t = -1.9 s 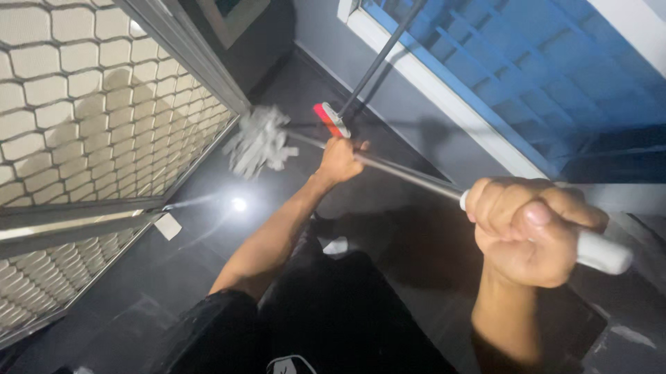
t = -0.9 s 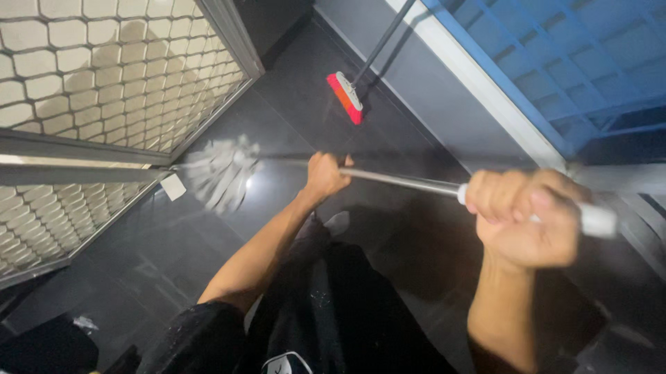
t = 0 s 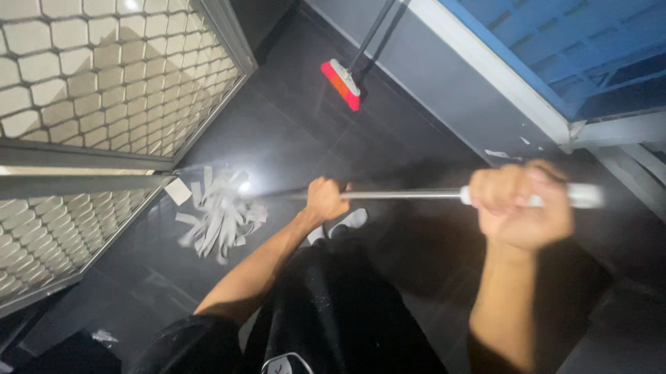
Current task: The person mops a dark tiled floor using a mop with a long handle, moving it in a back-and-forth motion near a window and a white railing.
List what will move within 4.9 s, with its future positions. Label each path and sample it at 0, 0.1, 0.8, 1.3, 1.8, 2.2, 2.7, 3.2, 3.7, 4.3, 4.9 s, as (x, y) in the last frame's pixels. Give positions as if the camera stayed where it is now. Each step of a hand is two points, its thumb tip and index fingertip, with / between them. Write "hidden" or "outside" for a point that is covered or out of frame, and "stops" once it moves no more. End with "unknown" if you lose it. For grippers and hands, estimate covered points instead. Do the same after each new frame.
grey strip mop with metal handle: (359, 195) (370, 190) (408, 211) (443, 195) (417, 230) (465, 213) (430, 254) (493, 232) (486, 236) (529, 214) (594, 191)
left hand: (348, 194)/(344, 195) (363, 178)/(354, 185) (386, 195)/(369, 206) (424, 179)/(416, 180) (395, 217)/(390, 219) (447, 198)/(436, 199) (405, 249)/(399, 245) (461, 214)/(465, 206) (457, 216)/(438, 222) (483, 190)/(477, 190) (554, 174)/(541, 173)
right hand: (545, 176)/(525, 209) (597, 205)/(565, 236) outside/(589, 223) outside/(631, 262) (642, 223)/(595, 246) outside/(665, 329) outside/(618, 295) outside outside outside outside

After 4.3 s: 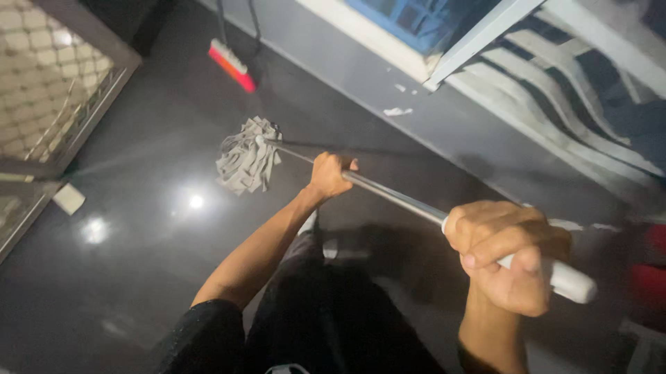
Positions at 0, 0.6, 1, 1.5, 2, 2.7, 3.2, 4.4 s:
grey strip mop with metal handle: (362, 181) (422, 153) (403, 167) (346, 195) (383, 139) (357, 157) (337, 164) (394, 210)
left hand: (357, 165)/(354, 166) (418, 143)/(412, 144) (396, 163)/(384, 167) (331, 202)/(322, 202) (389, 131)/(369, 130) (360, 143)/(340, 162) (338, 156)/(322, 173) (379, 207)/(373, 205)
right hand: (536, 255)/(481, 263) (597, 247)/(542, 244) outside/(588, 219) (509, 161)/(476, 185) (486, 194)/(460, 208) (477, 160)/(424, 176) (470, 123)/(421, 165) (567, 204)/(505, 239)

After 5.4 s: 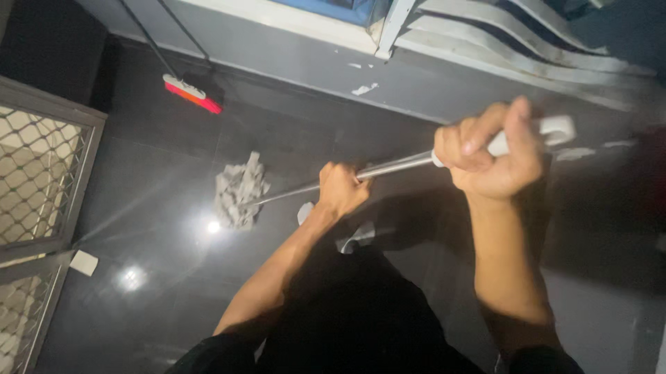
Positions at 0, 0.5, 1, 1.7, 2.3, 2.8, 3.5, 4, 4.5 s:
grey strip mop with metal handle: (377, 170) (419, 146) (436, 161) (430, 136) (397, 171) (451, 136) (414, 168) (472, 137) (455, 177)
left hand: (371, 175)/(361, 174) (418, 132)/(394, 134) (418, 167)/(396, 175) (418, 130)/(409, 133) (381, 178)/(376, 179) (434, 124)/(423, 136) (396, 177)/(386, 181) (450, 133)/(433, 145) (432, 187)/(423, 189)
right hand: (528, 108)/(482, 155) outside/(578, 188) outside/(625, 150) (630, 165)/(561, 181) (574, 97)/(529, 136) outside/(633, 179) (587, 107)/(572, 134) outside outside/(648, 150)

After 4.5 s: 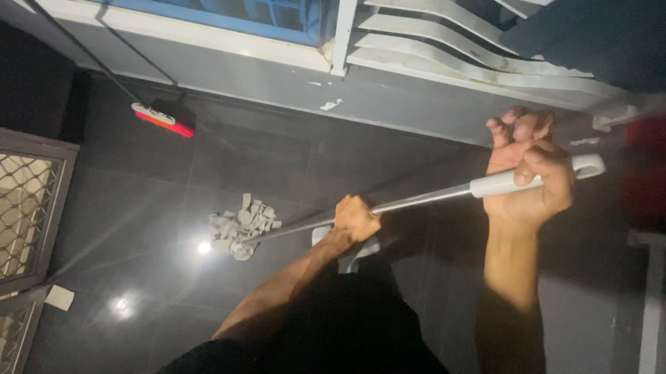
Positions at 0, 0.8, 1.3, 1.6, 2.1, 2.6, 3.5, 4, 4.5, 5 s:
grey strip mop with metal handle: (388, 207) (440, 166) (477, 147) (476, 145) (459, 158) (456, 155) (509, 132) (472, 178) (512, 158) (523, 154)
left hand: (378, 213)/(371, 215) (426, 164)/(399, 191) (456, 132)/(428, 158) (458, 134)/(433, 160) (437, 147)/(416, 174) (440, 141)/(419, 168) (489, 121)/(470, 148) (443, 173)/(426, 192) (474, 155)/(461, 163) (487, 143)/(467, 157)
right hand: (540, 159)/(530, 185) (622, 119)/(606, 137) (653, 177)/(642, 178) outside outside/(658, 139) (649, 127)/(631, 136) outside (663, 86)/outside outside outside

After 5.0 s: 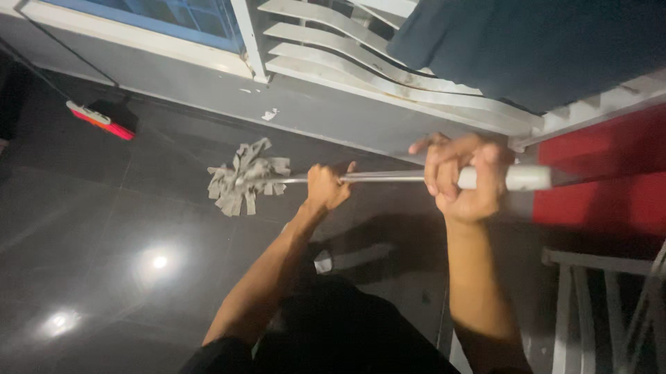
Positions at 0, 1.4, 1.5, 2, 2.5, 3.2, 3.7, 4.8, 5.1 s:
grey strip mop with metal handle: (359, 178) (362, 203) (359, 210) (376, 211) (387, 202) (379, 203) (382, 186) (372, 209) (382, 220)
left hand: (355, 165)/(344, 178) (347, 198)/(336, 205) (341, 213)/(337, 216) (352, 213)/(351, 215) (361, 197)/(357, 196) (354, 200)/(351, 198) (364, 189)/(362, 187) (353, 215)/(349, 222) (362, 225)/(357, 232)
right hand: (494, 154)/(445, 162) (483, 170)/(441, 180) (480, 159)/(459, 194) (505, 212)/(499, 250) (495, 221)/(495, 247) (485, 217)/(495, 239) (504, 168)/(498, 194) (505, 179)/(503, 206) (525, 215)/(521, 241)

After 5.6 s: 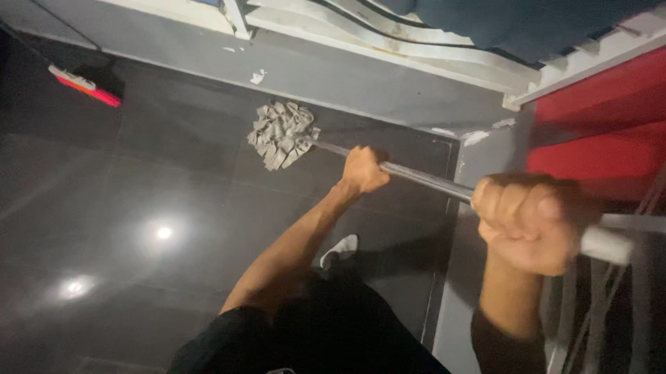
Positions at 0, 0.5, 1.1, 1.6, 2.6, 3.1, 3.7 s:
grey strip mop with metal handle: (398, 170) (354, 208) (409, 184) (380, 210) (432, 215) (554, 256) (505, 248)
left hand: (381, 172)/(386, 164) (341, 213)/(337, 210) (393, 185)/(395, 177) (363, 213)/(359, 208) (408, 206)/(401, 209) (513, 243)/(503, 236) (460, 231)/(457, 225)
right hand: (549, 210)/(537, 234) (478, 160)/(475, 191) (603, 224)/(581, 248) (531, 187)/(520, 217) (584, 285)/(573, 294) outside (656, 313)/(654, 309)

